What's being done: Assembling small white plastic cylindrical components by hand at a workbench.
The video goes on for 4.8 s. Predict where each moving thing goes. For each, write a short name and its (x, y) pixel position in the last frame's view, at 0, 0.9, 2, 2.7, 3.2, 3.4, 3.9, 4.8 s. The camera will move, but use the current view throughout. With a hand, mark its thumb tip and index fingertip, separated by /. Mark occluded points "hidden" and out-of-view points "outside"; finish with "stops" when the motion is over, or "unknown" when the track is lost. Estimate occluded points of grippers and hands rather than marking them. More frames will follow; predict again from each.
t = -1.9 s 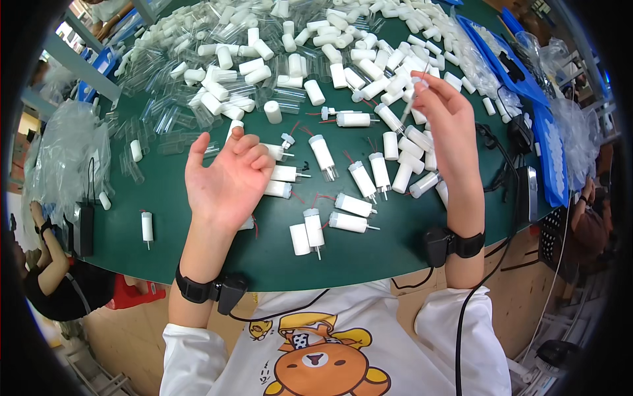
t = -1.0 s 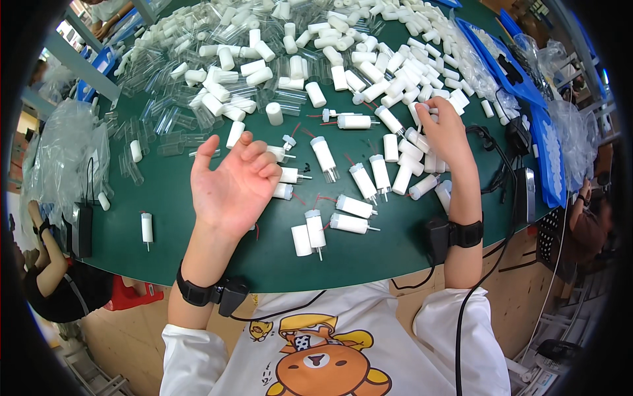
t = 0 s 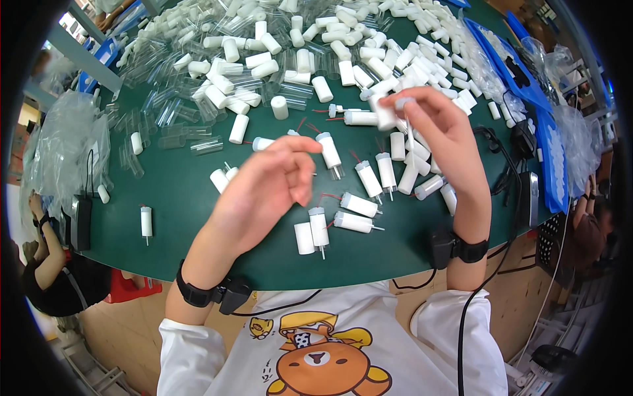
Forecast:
translucent cap with red wires and stem: (405, 107) (338, 194) (332, 178) (338, 160) (322, 142) (333, 151) (365, 138) (361, 145)
white slit cylindrical sleeve: (384, 112) (327, 190) (332, 200) (325, 177) (317, 165) (325, 170) (348, 154) (345, 162)
left hand: (280, 146)/(314, 145) (322, 187)/(330, 174) (331, 203)/(341, 180) (328, 184)/(325, 165) (312, 161)/(315, 145) (317, 172)/(322, 152) (270, 137)/(278, 124) (206, 122)/(212, 116)
right hand: (407, 107)/(397, 104) (332, 213)/(331, 180) (338, 187)/(332, 165) (343, 167)/(344, 153) (345, 168)/(346, 151) (335, 176)/(337, 161) (349, 160)/(348, 139) (348, 169)/(347, 146)

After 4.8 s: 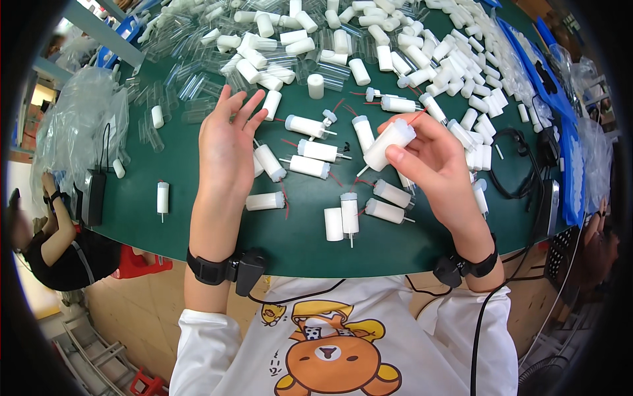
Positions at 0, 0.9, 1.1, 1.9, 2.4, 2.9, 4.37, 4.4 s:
translucent cap with red wires and stem: (404, 131) (416, 156) (418, 156) (420, 151) (426, 156) (424, 155) (371, 152) (371, 152)
white slit cylindrical sleeve: (386, 147) (388, 147) (390, 146) (391, 143) (396, 147) (393, 147) (361, 177) (362, 177)
clear plastic tube: hidden (328, 129) (333, 136) (346, 129) (359, 139) (367, 145) (355, 193) (355, 193)
left hand: (237, 96)/(241, 91) (300, 104)/(312, 109) (309, 112)/(308, 100) (328, 113)/(330, 106) (341, 131)/(340, 122) (346, 141)/(342, 133) (356, 160)/(382, 199) (356, 160)/(382, 198)
right hand: (389, 154)/(388, 131) (386, 167)/(399, 133) (387, 166)/(401, 138) (390, 162)/(401, 136) (396, 161)/(406, 140) (392, 167)/(403, 142) (382, 167)/(384, 146) (382, 167)/(383, 146)

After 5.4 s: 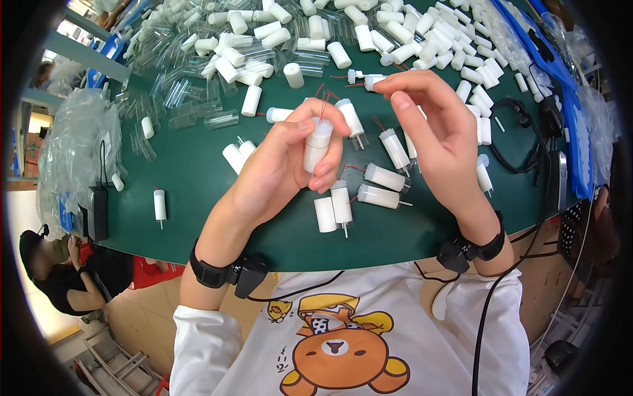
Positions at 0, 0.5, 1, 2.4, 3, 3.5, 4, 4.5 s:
translucent cap with red wires and stem: (321, 128) (307, 138) (331, 152) (365, 95) stops
white slit cylindrical sleeve: (315, 152) (306, 160) (327, 172) (378, 104) stops
clear plastic tube: (314, 163) (305, 169) (325, 181) (387, 111) stops
translucent cap with red wires and stem: (310, 103) (310, 103) (310, 103) (310, 103) (310, 103) (329, 121) (334, 93) (330, 81)
left hand: (310, 118)/(339, 130) (297, 126)/(314, 145) (284, 116)/(337, 103) (301, 125)/(328, 109) (317, 134)/(336, 131) (321, 137)/(336, 135) (314, 122)/(338, 101) (298, 124)/(327, 88)
right hand: (394, 104)/(387, 93) (381, 120)/(377, 113) (352, 169)/(351, 149) (400, 90)/(401, 74) (438, 61)/(442, 52) (412, 81)/(418, 57) (416, 86)/(422, 65) (418, 92)/(423, 74)

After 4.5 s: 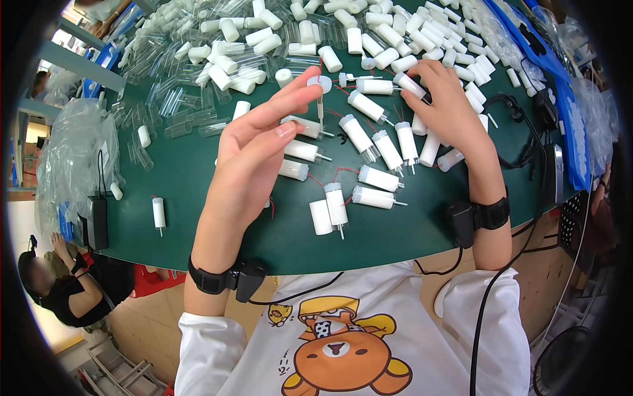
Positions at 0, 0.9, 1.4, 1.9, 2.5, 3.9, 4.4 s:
translucent cap with red wires and stem: (319, 86) (346, 138) (355, 157) (361, 154) (358, 130) (347, 147) (337, 150)
white slit cylindrical sleeve: hidden (344, 124) (310, 125) (319, 140) (313, 115) (335, 158) (335, 176)
left hand: (289, 129)/(317, 93) (311, 124)/(324, 94) (304, 119)/(308, 99) (316, 135)/(312, 112) (295, 111)/(304, 94) (330, 146)/(335, 132) (331, 169)/(330, 134)
right hand: (409, 92)/(414, 74) (355, 148)/(345, 113) (356, 168)/(353, 143) (366, 171)/(369, 152) (360, 144)/(362, 125) (353, 160)/(343, 136) (350, 146)/(336, 132)

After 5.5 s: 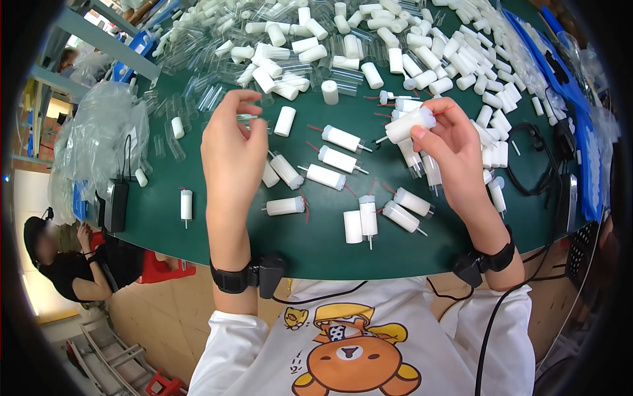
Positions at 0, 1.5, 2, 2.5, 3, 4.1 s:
translucent cap with red wires and stem: (426, 118) (419, 157) (411, 158) (408, 181) (393, 142) (386, 146)
white slit cylindrical sleeve: (405, 127) (395, 167) (391, 175) (388, 193) (379, 165) (376, 170)
clear plastic tube: (247, 118) (363, 184) (366, 195) (365, 207) (365, 187) (362, 196)
left hand: (255, 125)/(261, 101) (379, 197)/(384, 181) (392, 207)/(394, 188) (389, 225)/(399, 200) (365, 147)/(391, 174) (368, 147)/(403, 166)
right hand: (414, 132)/(420, 114) (391, 182)/(401, 155) (387, 191)/(391, 160) (379, 217)/(390, 186) (398, 166)/(400, 136) (398, 163)/(398, 141)

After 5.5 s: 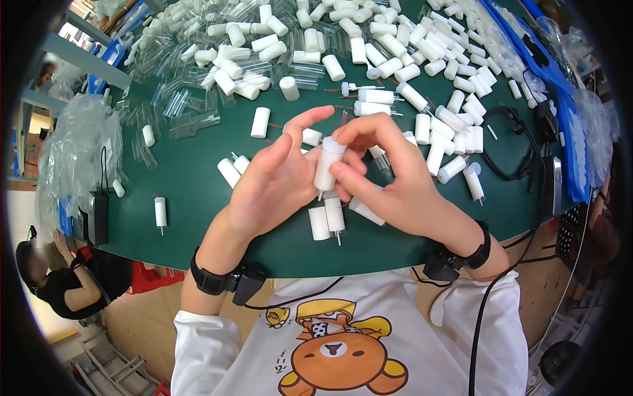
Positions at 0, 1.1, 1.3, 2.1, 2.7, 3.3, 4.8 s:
white slit cylindrical sleeve: (326, 170) (351, 161) (351, 161) (351, 161) (351, 161) (351, 161) hidden
clear plastic tube: (323, 184) (356, 175) (356, 175) (356, 175) (356, 175) (356, 175) hidden
translucent cap with red wires and stem: (373, 72) (373, 72) (373, 72) (312, 129) (421, 34) hidden (371, 112)
left hand: (279, 130)/(340, 115) (266, 122)/(311, 127) (277, 128)/(317, 134) (285, 121)/(291, 125) (312, 145)/(319, 122) (316, 148)/(337, 127) (299, 114)/(333, 103)
right hand: (341, 174)/(347, 147) (383, 103)/(388, 80) (393, 94)/(398, 72) (358, 144)/(348, 93) (435, 10)/(406, 18) (408, 5)/(414, 16) (378, 91)/(341, 101)

